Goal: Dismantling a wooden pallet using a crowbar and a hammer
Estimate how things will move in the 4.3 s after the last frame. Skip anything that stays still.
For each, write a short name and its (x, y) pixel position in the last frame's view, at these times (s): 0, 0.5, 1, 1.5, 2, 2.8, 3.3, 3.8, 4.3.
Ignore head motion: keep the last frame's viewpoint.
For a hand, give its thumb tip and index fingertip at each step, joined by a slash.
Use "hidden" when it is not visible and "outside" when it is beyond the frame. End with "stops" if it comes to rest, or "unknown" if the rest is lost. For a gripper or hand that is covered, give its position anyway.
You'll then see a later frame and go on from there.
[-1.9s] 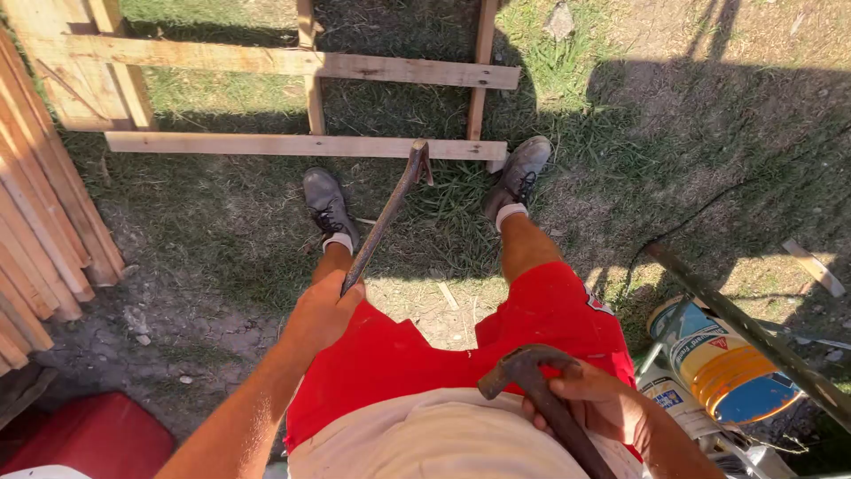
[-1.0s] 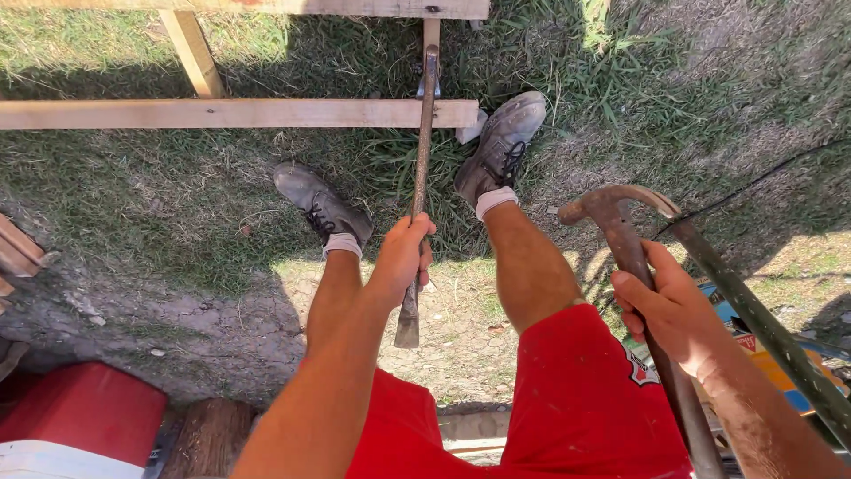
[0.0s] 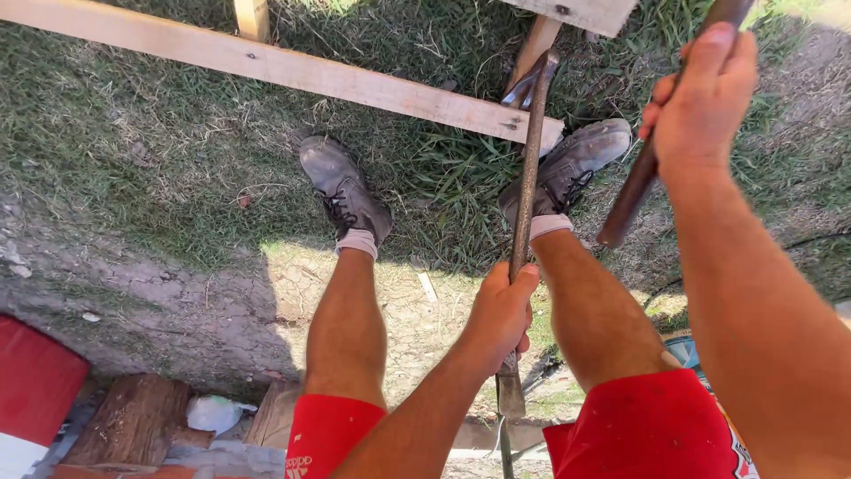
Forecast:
metal crowbar: (523, 226) (510, 223) (503, 221) (498, 225) (509, 232) (557, 225) (572, 231) (504, 256) (500, 236)
claw hammer: (689, 90) (628, 115) (584, 147) (607, 151) (599, 152) (588, 219) (588, 200) (529, 228) (764, 66)
left hand: (530, 268)/(533, 284) (515, 262)/(511, 282) (507, 255)/(507, 278) (504, 257)/(501, 279) (520, 263)/(523, 280) (571, 282)/(553, 251) (587, 281)/(572, 265) (494, 304)/(492, 338) (480, 295)/(474, 338)
right hand: (715, 29)/(689, 51) (629, 80)/(615, 97) (572, 122)/(586, 149) (599, 108)/(590, 142) (589, 115)/(577, 146) (541, 213)/(574, 209) (557, 200)/(578, 188) (494, 233)/(530, 231) (800, 27)/(763, 41)

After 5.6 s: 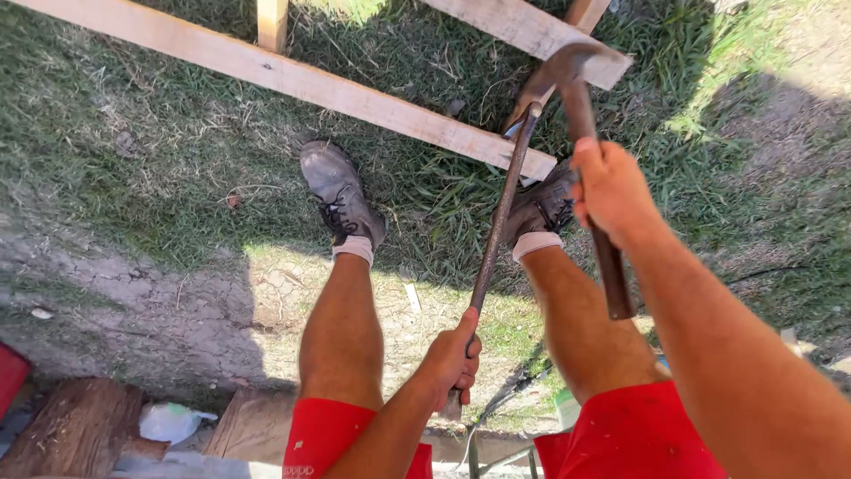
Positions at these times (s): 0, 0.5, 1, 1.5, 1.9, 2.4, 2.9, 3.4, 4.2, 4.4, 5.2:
metal crowbar: (489, 259) (485, 257) (506, 247) (496, 243) (506, 241) (538, 240) (552, 237) (544, 245) (492, 246) (521, 258) (557, 270)
claw hammer: (593, 173) (594, 187) (607, 263) (787, 287) outside outside outside (849, 129) (742, 145) (727, 161) (796, 136)
left hand: (473, 307)/(466, 352) (473, 304)/(473, 349) (494, 324)/(492, 300) (486, 298)/(484, 282) (499, 294)/(497, 275) (532, 293)/(523, 271) (558, 293)/(548, 277) (548, 299)/(545, 278) (463, 299)/(465, 314) (514, 323)/(527, 320) (559, 327)/(545, 292)
right hand: (582, 145)/(573, 170) (592, 157)/(579, 185) (574, 239)/(591, 257) (740, 267)/(760, 284) outside (831, 163)/outside (839, 106)/(847, 137) (761, 109)/(778, 131) (682, 129)/(704, 145) (665, 148)/(684, 164) (730, 115)/(746, 133)

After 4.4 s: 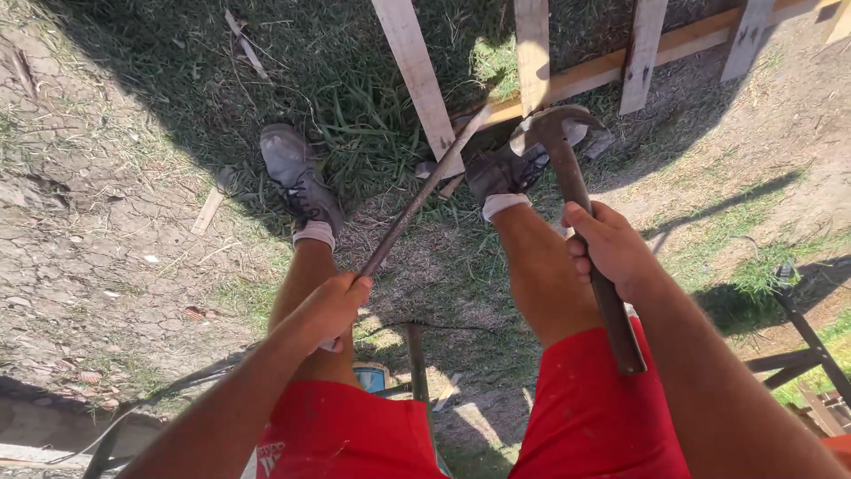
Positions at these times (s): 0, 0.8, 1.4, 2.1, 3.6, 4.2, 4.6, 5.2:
metal crowbar: (398, 229) (448, 248) (436, 231) (438, 228) (473, 239) (443, 251) (413, 238) (381, 217)
claw hammer: (589, 233) (607, 242) (616, 233) (654, 152) (504, 237) (468, 230) (517, 200) (548, 194)
left hand: (364, 281)/(363, 286) (430, 293)/(423, 263) (407, 283)/(405, 261) (409, 285)/(406, 263) (461, 288)/(454, 267) (434, 293)/(433, 268) (376, 282)/(384, 270) (323, 251)/(316, 278)
right hand: (569, 205)/(563, 223) (591, 212)/(586, 227) (607, 199)/(596, 218) (670, 138)/(647, 146) (490, 208)/(485, 221) (451, 210)/(458, 216) (498, 190)/(506, 198) (528, 175)/(531, 191)

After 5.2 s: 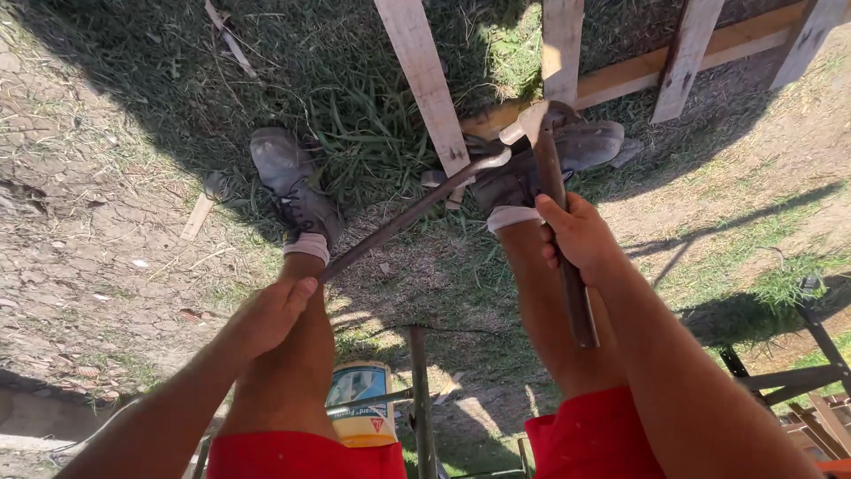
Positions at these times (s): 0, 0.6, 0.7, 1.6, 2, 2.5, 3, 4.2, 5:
metal crowbar: (376, 238) (448, 281) (444, 288) (450, 272) (457, 273) (458, 276) (458, 279) (470, 281) (488, 278)
claw hammer: (561, 220) (563, 205) (508, 242) (543, 216) (544, 213) (545, 208) (620, 170) (497, 300) (714, 196)
left hand: (311, 278)/(306, 303) (422, 341)/(425, 308) (411, 337)/(423, 310) (417, 330)/(429, 309) (428, 332)/(431, 327) (427, 337)/(464, 337) (427, 342)/(463, 343) (445, 343)/(466, 376) (499, 342)/(482, 361)
right hand: (540, 198)/(542, 214) (548, 192)/(553, 204) (494, 217)/(502, 232) (535, 201)/(534, 215) (539, 192)/(539, 208) (535, 184)/(529, 198) (616, 153)/(609, 165) (471, 296)/(478, 293) (710, 189)/(684, 209)

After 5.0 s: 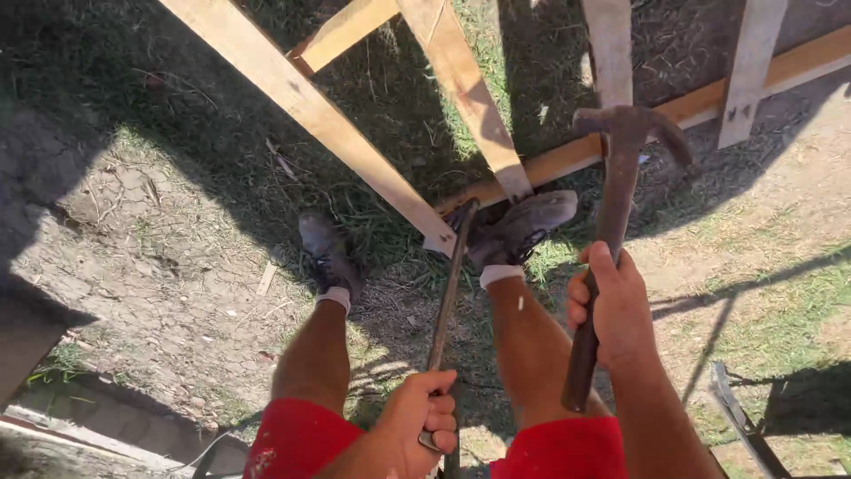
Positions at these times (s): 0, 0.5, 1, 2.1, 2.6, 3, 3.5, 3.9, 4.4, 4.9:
metal crowbar: (444, 319) (394, 286) (396, 270) (353, 183) (284, 179) (296, 183) (233, 108) (145, 45) (143, 12) (158, 3)
claw hammer: (606, 250) (550, 299) (492, 283) (568, 304) (544, 365) (560, 328) (565, 301) (455, 273) (432, 155) (346, 49)
left hand: (453, 374)/(434, 388) (383, 342)/(387, 340) (371, 313)/(376, 297) (268, 220)/(281, 203) (215, 225)/(233, 205) (235, 231)/(248, 212) (165, 164)/(143, 171) (86, 79)/(34, 102) (75, 42)/(42, 94) (53, 26)/(58, 87)
right hand: (600, 244)/(586, 262) (545, 282)/(540, 303) (485, 268)/(482, 289) (569, 289)/(554, 305) (534, 351)/(536, 381) (548, 312)/(552, 338) (556, 280)/(550, 306) (447, 256)/(450, 286) (425, 137)/(416, 167) (330, 51)/(345, 67)

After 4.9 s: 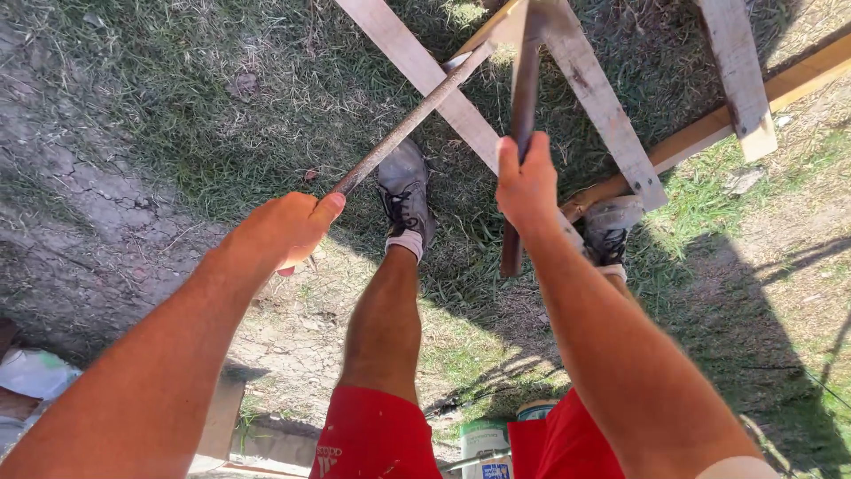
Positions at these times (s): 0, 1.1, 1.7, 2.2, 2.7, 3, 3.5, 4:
metal crowbar: (386, 149) (402, 155) (420, 137) (412, 132) (429, 133) (437, 144) (444, 150) (444, 162)
claw hammer: (520, 133) (530, 146) (581, 242) outside (658, 229) (716, 90) (632, 80) (715, 36)
left hand: (335, 196)/(323, 231) (372, 190)/(374, 152) (387, 169)/(390, 152) (392, 156)/(391, 151) (392, 185)/(402, 169) (399, 202)/(405, 181) (404, 216)/(417, 188) (410, 223)/(416, 187)
right hand: (510, 140)/(517, 146) (524, 137)/(515, 160) (567, 225)/(567, 248) outside/(838, 261) (644, 215)/(635, 234) (729, 70)/(695, 104) (642, 62)/(612, 91) (738, 29)/(693, 51)

